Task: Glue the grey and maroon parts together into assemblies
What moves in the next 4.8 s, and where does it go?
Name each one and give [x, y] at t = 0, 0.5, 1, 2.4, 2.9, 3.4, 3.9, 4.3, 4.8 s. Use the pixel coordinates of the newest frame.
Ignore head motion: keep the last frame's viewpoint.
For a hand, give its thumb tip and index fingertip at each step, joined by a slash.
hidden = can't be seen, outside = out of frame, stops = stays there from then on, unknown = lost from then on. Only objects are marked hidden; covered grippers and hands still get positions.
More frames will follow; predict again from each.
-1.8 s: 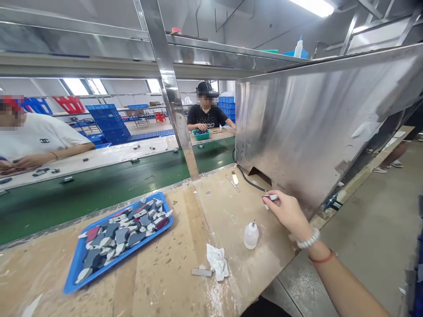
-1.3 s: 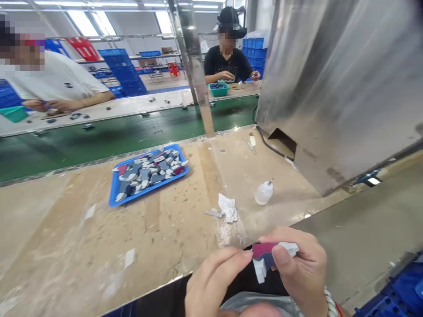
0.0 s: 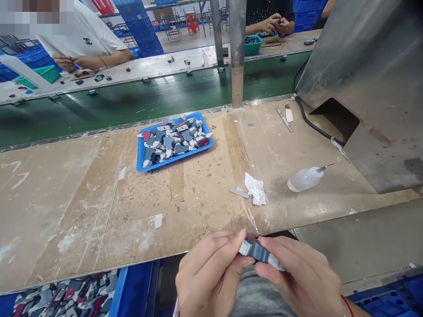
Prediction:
translucent glue bottle with needle tip: [305, 179] [305, 179] [305, 179] [305, 179] [304, 191] [288, 205] [266, 223] [268, 221] hidden
grey and maroon plastic assembly: [259, 253] [254, 243] [249, 239] [218, 221] [224, 221] stops
left hand: [243, 251]/[249, 237] [241, 245]/[239, 223] [229, 241]/[240, 228] [219, 225]/[218, 217] [217, 231]/[226, 232] [215, 236]/[229, 235] [219, 235]/[229, 235] [219, 235]/[229, 235] [216, 235]/[227, 235]
right hand: [264, 265]/[258, 247] [251, 254]/[252, 241] [249, 244]/[250, 239] [297, 194]/[321, 168] [294, 204]/[305, 184] unknown

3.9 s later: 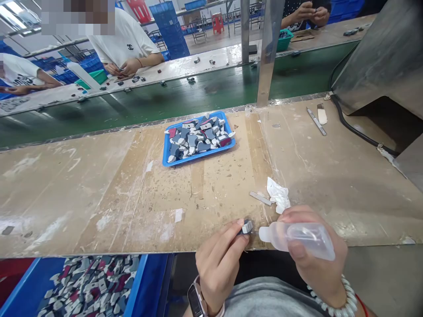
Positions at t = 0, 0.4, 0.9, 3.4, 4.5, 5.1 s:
translucent glue bottle with needle tip: [299, 238] [302, 237] hidden [328, 202] stops
grey and maroon plastic assembly: [245, 228] [245, 228] [244, 226] outside [282, 316] [279, 313]
left hand: [238, 238]/[248, 241] [237, 239]/[248, 241] [234, 238]/[246, 240] outside/[325, 305] outside/[305, 316] outside/[301, 306]

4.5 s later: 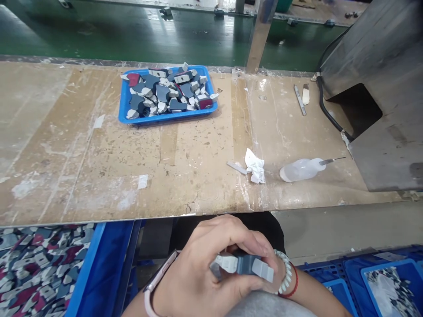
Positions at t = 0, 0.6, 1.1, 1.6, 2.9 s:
left hand: [277, 291]/[266, 262] [272, 287]/[263, 254] [278, 295]/[260, 261] [270, 289]/[250, 258] [275, 314]/[263, 242]
right hand: [253, 292]/[243, 271] [253, 282]/[233, 275] unknown

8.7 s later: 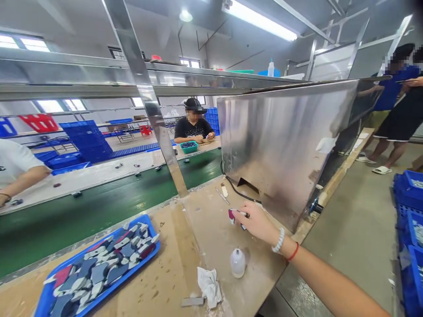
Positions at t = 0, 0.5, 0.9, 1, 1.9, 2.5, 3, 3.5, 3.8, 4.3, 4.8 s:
translucent glue bottle with needle tip: [238, 262] [238, 262] [238, 262] [238, 262] [238, 262] [238, 262] [238, 262] [251, 267] [233, 289] [223, 310] outside
grey and maroon plastic assembly: [237, 217] [212, 223] stops
grey and maroon plastic assembly: hidden [255, 203] outside outside outside outside outside outside outside outside outside
right hand: [232, 211]/[240, 225] [258, 192]/[252, 199] [239, 283]/[237, 316] [230, 294]/outside outside outside [247, 273]/[260, 237] [251, 284]/[249, 254] [234, 313]/[236, 275] [224, 316]/[224, 303] outside/[214, 315]

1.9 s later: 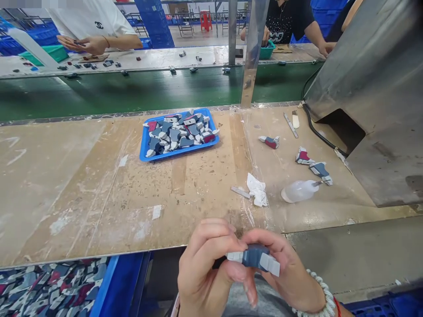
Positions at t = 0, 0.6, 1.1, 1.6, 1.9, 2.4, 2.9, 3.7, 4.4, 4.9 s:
translucent glue bottle with needle tip: [300, 191] [300, 191] [300, 191] [314, 199] [291, 204] [287, 214] [273, 214] [293, 208] [289, 219] [286, 216]
grey and maroon plastic assembly: [254, 258] [244, 247] [224, 211] [224, 204] [225, 206] [226, 212] [228, 212] [229, 227] [235, 224] [234, 218]
left hand: [244, 265]/[243, 251] [244, 252]/[243, 242] [216, 219]/[221, 215] [218, 212]/[224, 210] [219, 215]/[225, 211] [217, 223]/[229, 223] [220, 225]/[230, 223] [220, 237]/[231, 243] [231, 236]/[237, 232] [230, 224]/[233, 229]
right hand: [273, 260]/[239, 248] [268, 233]/[225, 246] [301, 199]/[334, 180] [296, 208]/[304, 187] [277, 217]/[287, 194] [278, 216]/[275, 206] [260, 220]/[262, 208] [289, 206]/[281, 202] [270, 218]/[271, 212] [267, 219]/[272, 210]

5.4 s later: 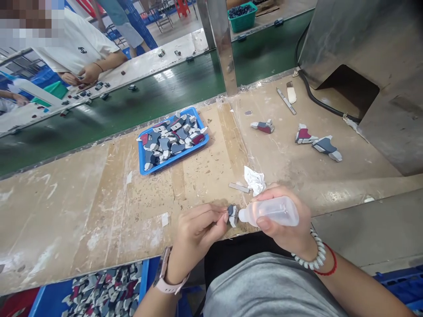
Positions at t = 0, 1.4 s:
translucent glue bottle with needle tip: [271, 212] [300, 175]
left hand: [228, 216]/[230, 224] [220, 229]/[226, 218]
right hand: [251, 223]/[258, 205] [295, 184]/[312, 163]

